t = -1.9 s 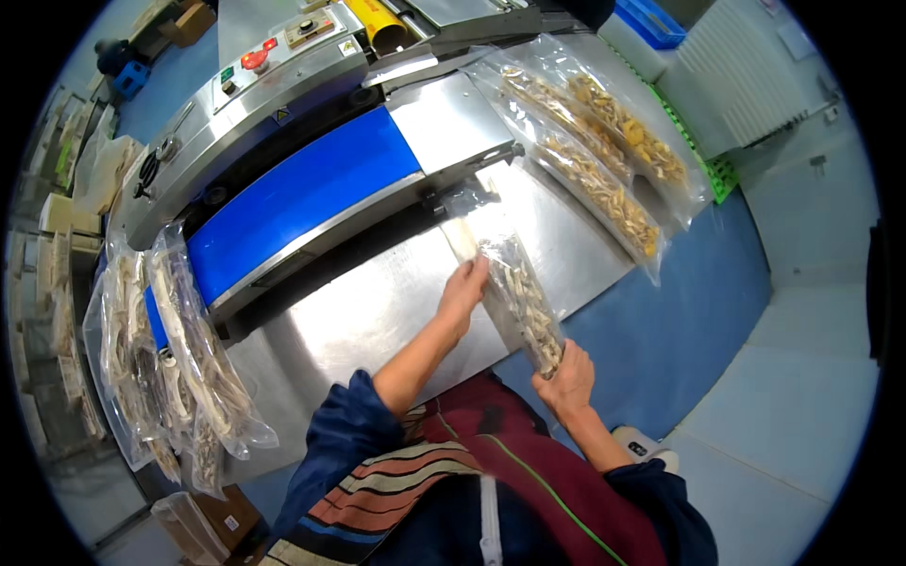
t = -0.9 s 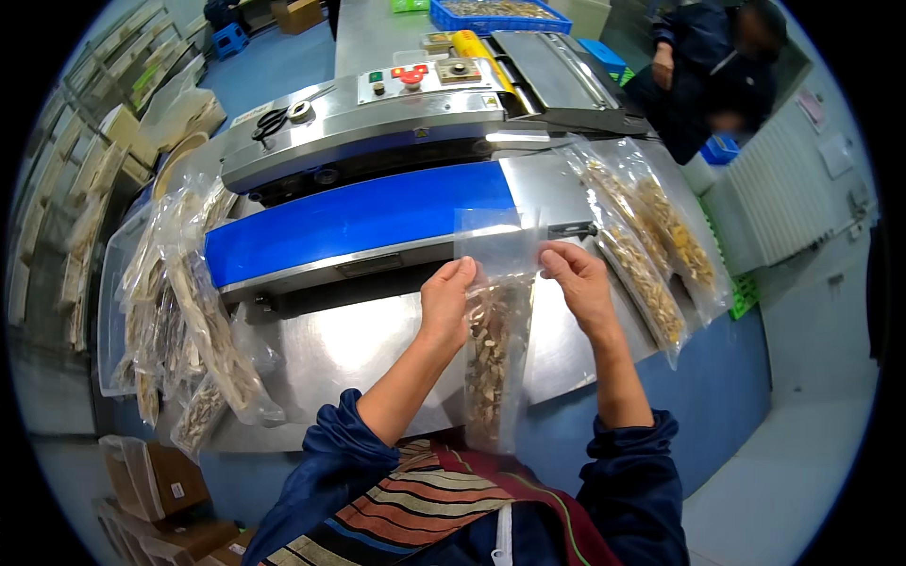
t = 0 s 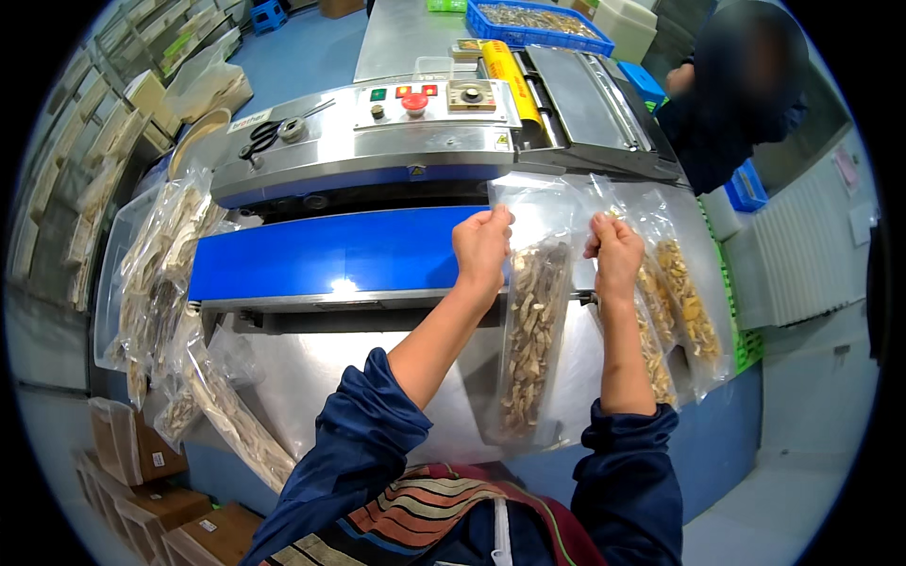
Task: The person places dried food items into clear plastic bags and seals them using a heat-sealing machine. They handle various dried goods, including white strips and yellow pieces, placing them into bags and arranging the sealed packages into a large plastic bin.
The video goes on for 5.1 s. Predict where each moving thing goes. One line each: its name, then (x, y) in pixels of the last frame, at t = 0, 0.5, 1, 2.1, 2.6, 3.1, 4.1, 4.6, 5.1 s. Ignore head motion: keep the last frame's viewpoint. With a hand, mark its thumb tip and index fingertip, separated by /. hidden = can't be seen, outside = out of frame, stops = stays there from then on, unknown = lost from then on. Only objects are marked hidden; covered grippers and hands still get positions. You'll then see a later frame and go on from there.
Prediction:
bag of brown mushroom slices: (532, 325) (538, 311) (503, 309) (377, 324) (377, 324) (377, 324) (377, 324) (377, 324) (252, 354)
bag of wide white strips: (238, 417) (238, 417) (238, 417) (238, 417) (238, 417) (377, 463) (208, 522) (147, 357) (199, 275)
left hand: (504, 205)/(512, 222) (510, 192)/(515, 199) (466, 189)/(469, 195) (381, 504)/(385, 503) (371, 501)/(365, 508) (386, 485)/(368, 491) (215, 564)/(219, 542) (139, 411)/(124, 391) (169, 352)/(155, 330)
right hand: (598, 215)/(590, 228) (594, 195)/(589, 200) (549, 187)/(546, 194) (406, 404)/(412, 406) (365, 439)/(326, 414) (368, 423)/(369, 417) (354, 453)/(328, 421) (301, 449)/(317, 413) (226, 410)/(248, 368)

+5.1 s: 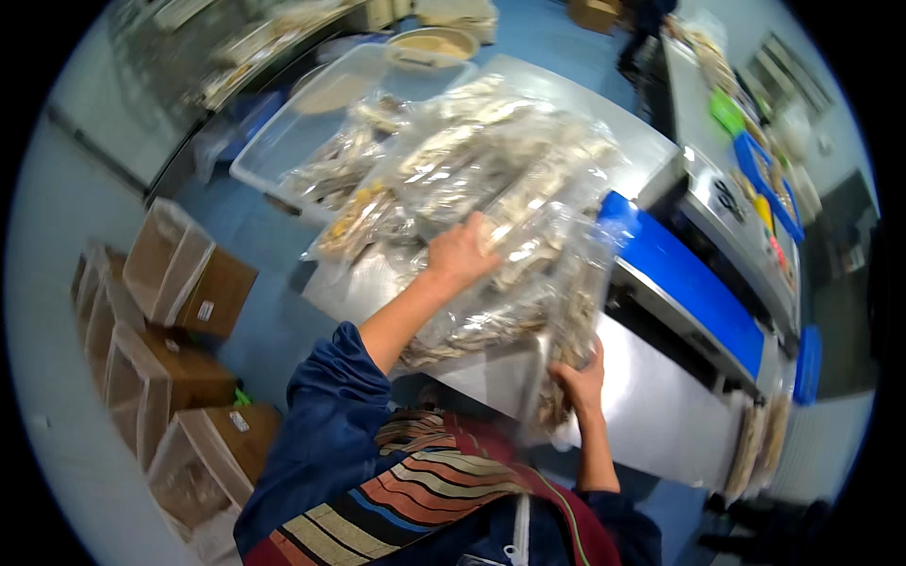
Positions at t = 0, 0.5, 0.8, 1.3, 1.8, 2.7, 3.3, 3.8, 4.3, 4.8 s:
bag of brown mushroom slices: (573, 318) (596, 330) (551, 301) hidden hidden hidden (556, 313) stops
bag of wide white strips: (531, 198) (521, 225) (521, 225) hidden hidden hidden hidden hidden hidden hidden
bag of beige strips on ribbed tray: hidden (233, 255) (311, 184) (405, 210) (450, 209) (363, 45) (352, 149) stops
bag of tan slices: hidden hidden hidden (343, 159) (369, 140) (368, 174) hidden hidden hidden hidden
bag of white strips: hidden hidden hidden (508, 170) (508, 170) (508, 170) (508, 170) (497, 157) (406, 81) (396, 121)
left hand: (498, 258)/(475, 216) (230, 283)/(235, 276) (319, 229)/(323, 208) (338, 173)/(332, 165) (342, 186)/(350, 158) (359, 184)/(357, 166) (366, 149)/(368, 141) (444, 147)/(464, 121) (353, 67)/(395, 92) (393, 109)/(396, 122)
right hand: (555, 366)/(584, 334) (580, 366)/(586, 335) (509, 261)/(568, 233) (354, 272)/(415, 268) (401, 244)/(453, 249) (360, 86)/(389, 57) (353, 115)/(359, 105) (432, 185)/(483, 177) (375, 126)/(381, 85) (394, 128)/(406, 104)

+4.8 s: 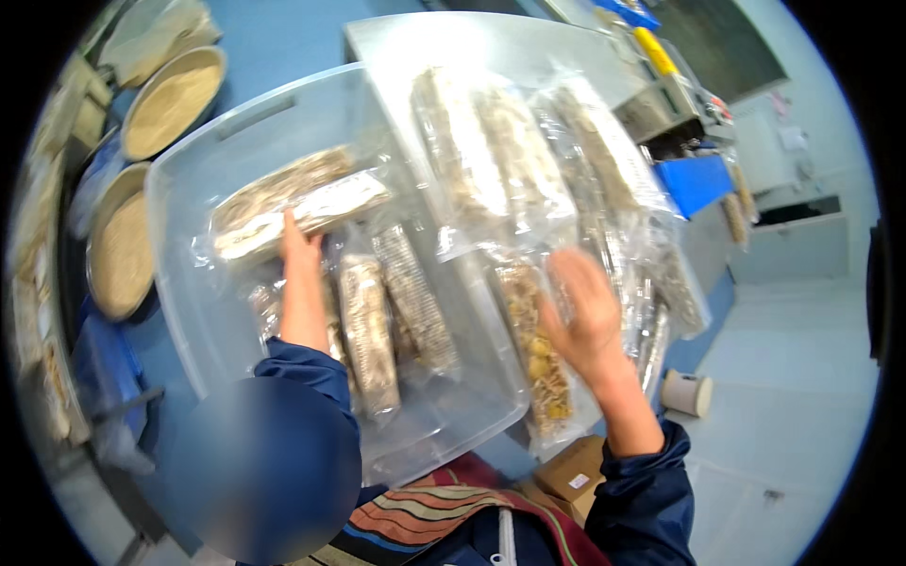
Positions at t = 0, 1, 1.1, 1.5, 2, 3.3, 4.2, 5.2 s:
bag of cream slices: (524, 153) (366, 304) (328, 318) (328, 325) (320, 322) hidden hidden hidden
bag of pale strips: hidden (525, 151) (525, 151) (522, 148) (361, 322) (337, 333) stops
bag of white slices: hidden hidden hidden hidden (545, 139) (309, 378) (274, 334) (266, 351)
bag of mixed yellow pieces: (538, 354) (538, 354) (538, 354) (538, 354) (538, 354) (530, 348) (321, 355) (305, 356)
bag of beige strips: (457, 141) (457, 141) (457, 141) (457, 141) (457, 141) (457, 141) (457, 141) (495, 138)
left hand: (286, 205)/(296, 213) (289, 325)/(309, 311) (330, 348)/(296, 332) (352, 362)/(321, 345) (370, 311)/(324, 280) (456, 355)/(451, 334) (322, 360)/(283, 337) (334, 377)/(292, 345)
right hand: (551, 298)/(559, 258) (401, 405)/(421, 367) (356, 410)/(373, 382) (510, 202)/(556, 171) (582, 187)/(584, 172) (540, 405)/(579, 370) (367, 404)/(380, 355) (507, 171)/(520, 164)

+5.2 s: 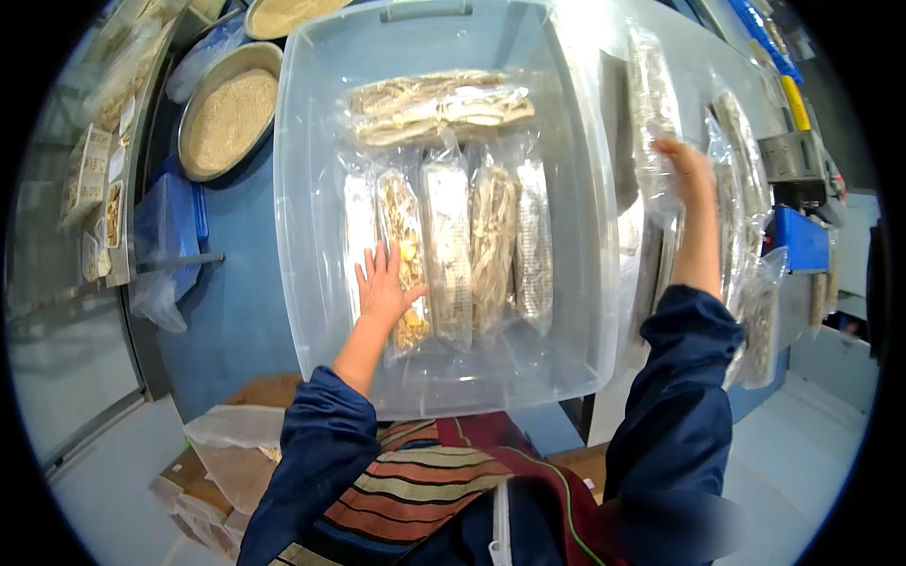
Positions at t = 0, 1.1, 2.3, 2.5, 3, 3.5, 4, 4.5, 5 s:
bag of brown mushroom slices: (760, 323) (760, 323) (760, 323) (747, 354) (804, 318) (371, 282) (369, 244) (461, 307) (461, 307)
bag of beige strips: (653, 113) (525, 237) (528, 236) (528, 236) (528, 236) (528, 236) hidden hidden hidden
bag of grey-brown slices: hidden hidden (720, 412) (718, 410) (721, 406) (719, 398) (535, 229) (577, 281) (577, 281)
bag of brown and white slices: (681, 269) (681, 269) (681, 269) (681, 269) (681, 269) (681, 269) (681, 269) (687, 246) (659, 299)
left hand: (425, 288)/(393, 244) (517, 291)/(499, 247) (725, 348)/(722, 324) (759, 333)/(740, 326) (820, 250)/(812, 227) (329, 187)/(319, 181) (371, 227)/(335, 208) (500, 264)/(494, 223) (653, 337)/(631, 301)
right hand: (661, 146)/(669, 146) (728, 317)/(753, 281) (681, 423)/(706, 413) (671, 426)/(697, 419) (665, 434)/(692, 433) (691, 427)/(711, 423) (516, 311)/(535, 273) (653, 308)/(694, 296) (658, 399)/(704, 369)

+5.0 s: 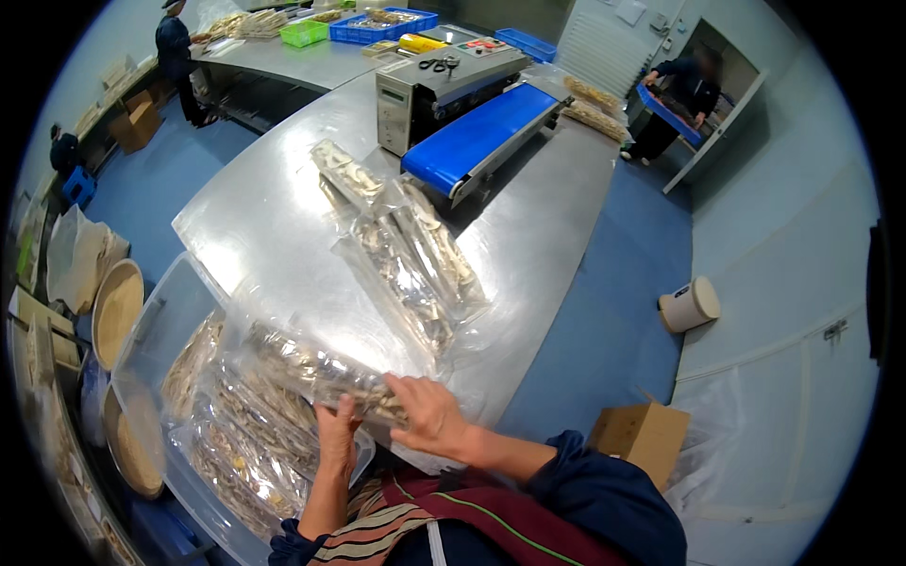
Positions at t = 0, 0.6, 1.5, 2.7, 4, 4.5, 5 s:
bag of brown and white slices: (323, 371) (200, 386) (184, 352) (184, 352) hidden hidden hidden
bag of broad white slices: (351, 177) (351, 177) (351, 177) (289, 272) (203, 356) stops
bag of dark mushroom slices: (403, 276) (403, 276) (408, 274) (349, 340) (338, 301) (155, 344) (173, 324)
bag of long white strips: (442, 248) (442, 248) (442, 248) (442, 248) (442, 248) (442, 248) (420, 227)
left hand: (342, 396)/(330, 385) (174, 385)/(187, 381) (261, 386)/(240, 373) (272, 335)/(270, 324) (305, 369)/(290, 356) (146, 348)/(158, 352) (172, 357)/(160, 353)
right hand: (395, 427)/(388, 376) (364, 416)/(351, 391) (429, 342)/(438, 319) (335, 296)/(304, 253) (373, 328)/(366, 276) (224, 382)/(192, 359) (445, 279)/(463, 251)

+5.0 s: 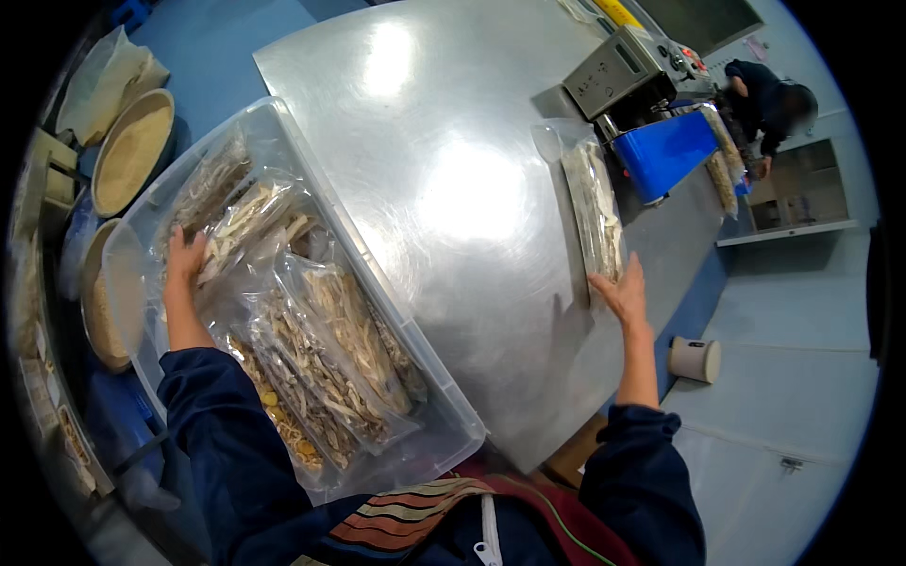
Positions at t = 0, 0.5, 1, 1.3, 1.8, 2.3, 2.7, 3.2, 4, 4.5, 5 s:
bag of dark mushroom slices: (210, 191) (179, 227) hidden hidden hidden hidden hidden hidden hidden hidden hidden
bag of long white strips: (595, 209) (439, 196) (164, 253) (214, 217) (218, 232) (218, 232) hidden hidden hidden hidden hidden
bag of large yellow pieces: hidden hidden hidden hidden hidden hidden hidden hidden (749, 163) (728, 189) (731, 176)
left hand: (197, 235)/(179, 225) (293, 352)/(256, 338) (227, 313)/(183, 304) (232, 221)/(211, 195) (441, 341)/(435, 336) (624, 373)/(617, 369) (665, 279)/(663, 285) (678, 245)/(678, 257) (737, 142)/(721, 138) (717, 134)/(716, 135) (722, 121)/(720, 124)
right hand: (596, 277)/(623, 257) (544, 289)/(551, 235) (245, 252)/(221, 224) (454, 396)/(451, 390) (561, 457)/(557, 453) (649, 444)/(651, 438) (700, 349)/(701, 339) (737, 195)/(743, 184) (757, 189)/(758, 169) (739, 158)/(730, 152) (732, 123)/(729, 124)

